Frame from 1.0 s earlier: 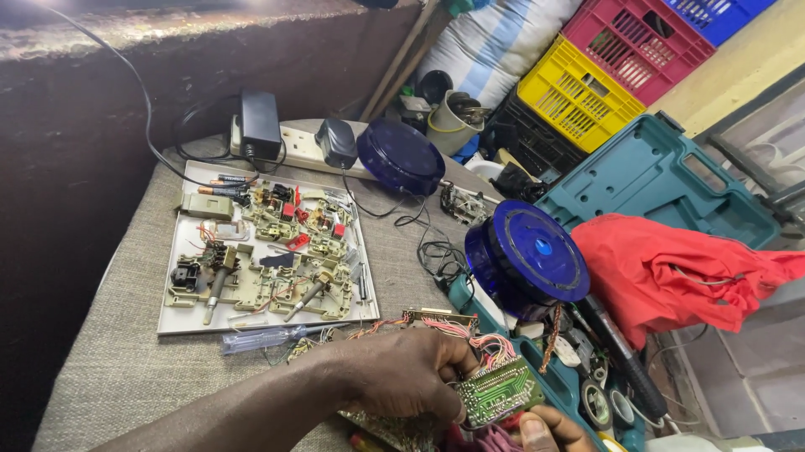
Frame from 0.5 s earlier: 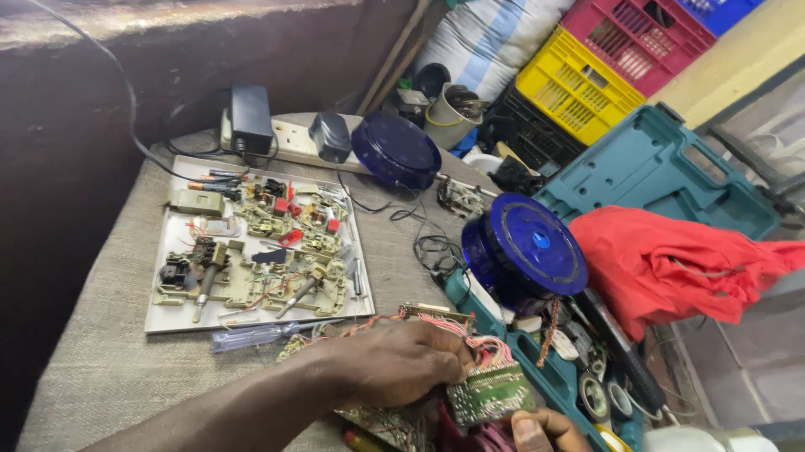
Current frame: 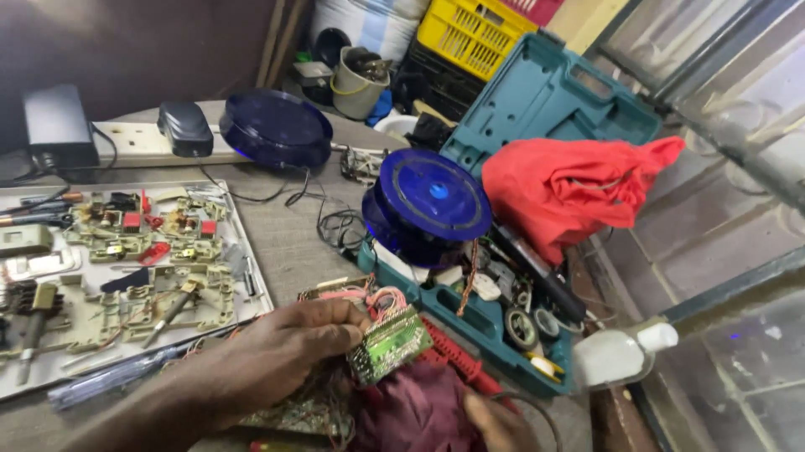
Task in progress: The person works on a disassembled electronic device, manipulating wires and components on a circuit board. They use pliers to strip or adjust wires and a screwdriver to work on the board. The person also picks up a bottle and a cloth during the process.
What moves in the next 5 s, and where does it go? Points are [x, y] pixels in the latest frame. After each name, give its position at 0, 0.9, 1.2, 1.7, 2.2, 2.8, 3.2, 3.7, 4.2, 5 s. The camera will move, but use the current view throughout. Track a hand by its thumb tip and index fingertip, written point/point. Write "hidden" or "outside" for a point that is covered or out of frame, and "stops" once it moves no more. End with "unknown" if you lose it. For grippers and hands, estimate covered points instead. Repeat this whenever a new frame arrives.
maroon cloth: [415, 408] [422, 364] stops
yellow screwdriver with red cap: [277, 447] hidden hidden [502, 324] [519, 348] [506, 340] [480, 347] [471, 350] [470, 348] [479, 356]
left hand: [362, 330]/[370, 354] [366, 333]/[368, 361] [370, 333]/[392, 339] [364, 376]/[391, 333] [365, 368]/[395, 348] [363, 371]/[388, 336] [360, 367]/[386, 344] [365, 367]/[387, 352] [361, 368]/[379, 358] [366, 368]/[388, 347]

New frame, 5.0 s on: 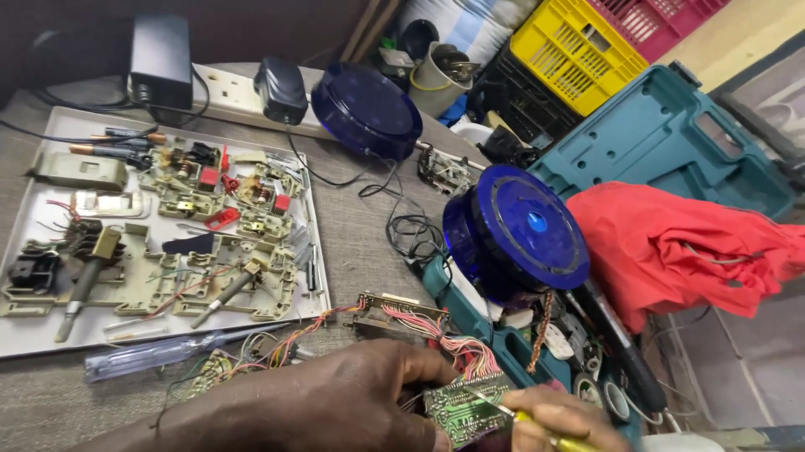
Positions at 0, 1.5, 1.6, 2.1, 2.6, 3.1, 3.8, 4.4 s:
small green circuit board: [469, 409] [470, 415] [472, 418] [468, 426] [469, 428] [471, 427] [457, 406] [474, 419]
yellow screwdriver with red cap: [556, 438] [613, 441] [631, 448] [532, 383] [539, 378] [547, 388] [549, 400] [567, 417]
left hand: [450, 438]/[464, 406] [438, 444]/[461, 417] [440, 445]/[461, 405] [435, 449]/[462, 410] outside/[461, 417] outside/[464, 424] [447, 360]/[444, 355] [465, 362]/[481, 373]
right hand: [519, 428]/[531, 413] [609, 434]/[575, 405] [610, 436]/[598, 399] [509, 386]/[494, 387] [523, 380]/[496, 377] [519, 398]/[494, 381] [501, 390]/[490, 384] [507, 396]/[498, 386]

